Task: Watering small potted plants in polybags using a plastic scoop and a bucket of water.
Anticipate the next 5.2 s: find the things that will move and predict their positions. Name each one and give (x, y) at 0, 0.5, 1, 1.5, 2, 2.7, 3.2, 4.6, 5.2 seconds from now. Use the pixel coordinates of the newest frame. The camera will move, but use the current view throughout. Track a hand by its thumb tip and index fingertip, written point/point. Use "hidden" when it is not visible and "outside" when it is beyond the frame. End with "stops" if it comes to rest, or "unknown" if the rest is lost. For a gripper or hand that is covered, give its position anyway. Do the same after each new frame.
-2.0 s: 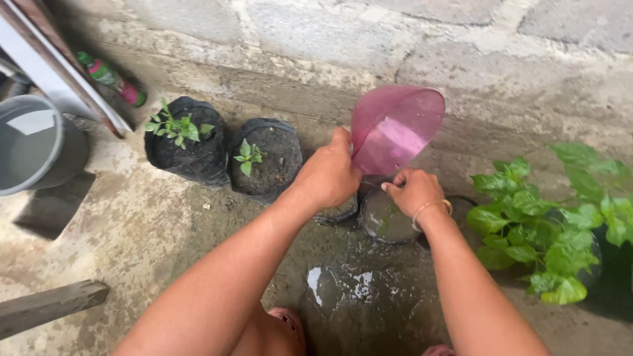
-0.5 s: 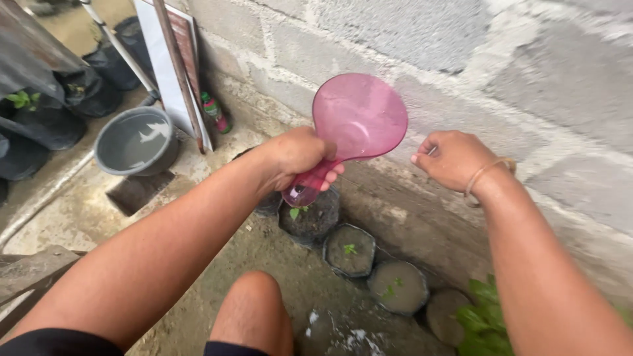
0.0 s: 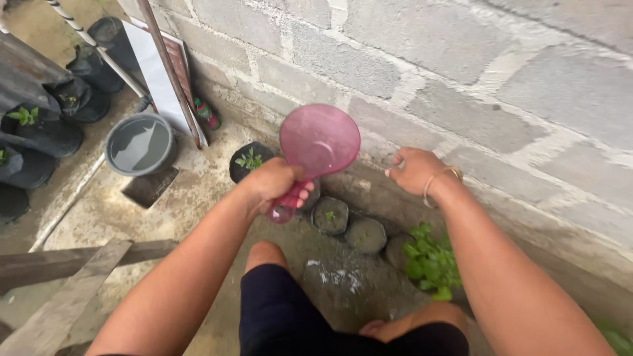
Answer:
pink translucent plastic scoop: (318, 145) (253, 156) outside outside outside outside outside outside (237, 211)
left hand: (305, 173)/(310, 180) (251, 208)/(264, 209) outside outside outside outside outside outside (184, 287)/(183, 311)
right hand: (388, 171)/(398, 163) (349, 165)/(352, 159) (137, 218)/(153, 199) outside outside outside (66, 320)/(76, 292) (338, 218)/(346, 203) (433, 232)/(438, 229)

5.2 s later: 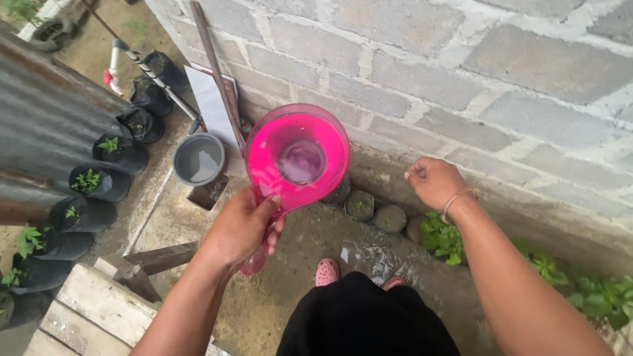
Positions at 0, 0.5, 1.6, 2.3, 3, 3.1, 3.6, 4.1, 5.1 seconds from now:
pink translucent plastic scoop: (296, 162) (339, 157) (350, 173) stops
left hand: (279, 197)/(279, 210) (324, 190)/(326, 200) (336, 187)/(336, 191) stops
right hand: (408, 177)/(413, 175) (398, 167)/(398, 170) (377, 182)/(373, 184) (365, 187)/(364, 187) (372, 181)/(369, 180) (373, 180)/(371, 180) (365, 181)/(364, 180) stops

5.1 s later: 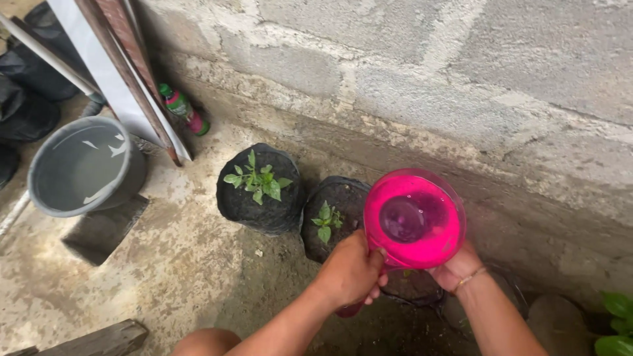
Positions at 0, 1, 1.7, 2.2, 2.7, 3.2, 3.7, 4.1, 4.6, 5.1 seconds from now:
pink translucent plastic scoop: (412, 222) (422, 218) (428, 203) (426, 202) (420, 200) (424, 203) (429, 206) stops
left hand: (384, 249)/(381, 252) (389, 244)/(380, 247) (399, 234)/(393, 238) (397, 233)/(392, 236) (393, 231)/(388, 237) (396, 235)/(393, 242) (403, 238)/(397, 242) stops
right hand: (429, 225)/(418, 218) (420, 223)/(402, 228) (437, 232)/(439, 242) (450, 248)/(444, 239) (443, 241)/(448, 240) (416, 315)/(423, 301) (417, 308)/(418, 308) (425, 292)/(424, 287) (425, 296)/(426, 294) (423, 298)/(424, 297)

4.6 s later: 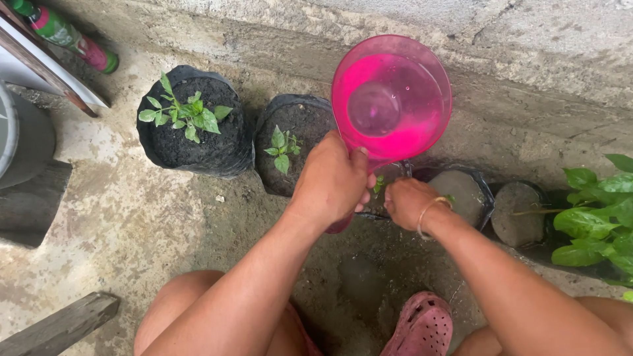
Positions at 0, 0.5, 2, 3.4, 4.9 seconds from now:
pink translucent plastic scoop: (390, 102) (391, 105) (382, 99) (376, 101) (378, 105)
right hand: (392, 207)/(392, 205) (389, 210)/(390, 208) (414, 151)/(418, 143) (399, 191)/(390, 183) (395, 190)/(389, 183)

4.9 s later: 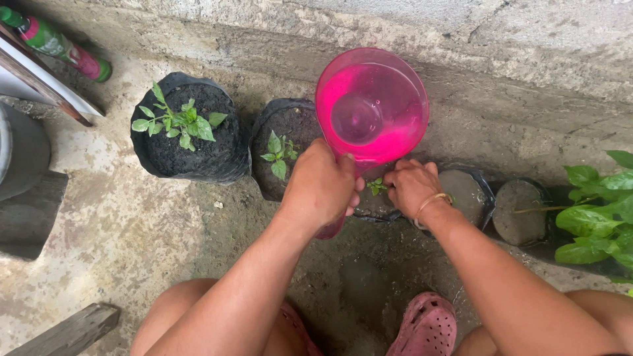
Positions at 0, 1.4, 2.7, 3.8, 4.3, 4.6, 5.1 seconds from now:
pink translucent plastic scoop: (371, 110) (370, 111) (373, 109) (381, 113) (386, 112) stops
right hand: (393, 192)/(387, 186) (385, 193)/(389, 192) (437, 139)/(435, 139) (401, 140)/(395, 143) (393, 149)/(389, 154) (397, 143)/(389, 145) (400, 140)/(384, 148)

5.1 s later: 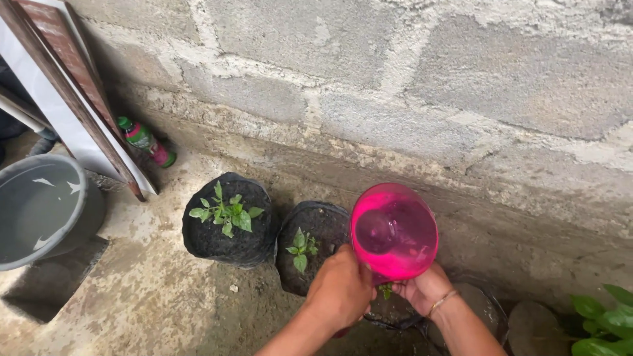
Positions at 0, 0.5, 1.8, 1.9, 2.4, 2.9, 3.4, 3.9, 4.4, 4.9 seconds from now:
left hand: (368, 262)/(360, 271) (371, 260)/(365, 265) (371, 260)/(365, 268) (370, 261)/(366, 268) (366, 264)/(353, 259) (366, 260)/(362, 267) (366, 259)/(363, 268) (364, 260)/(361, 268) (368, 262)/(361, 268) (364, 266)/(351, 262)
right hand: (409, 249)/(395, 254) (400, 256)/(399, 253) (405, 258)/(400, 262) (405, 257)/(400, 259) (413, 250)/(406, 250) (404, 257)/(404, 252) (413, 256)/(406, 253) (422, 275)/(414, 256) (416, 241)/(404, 252) (416, 244)/(414, 246)

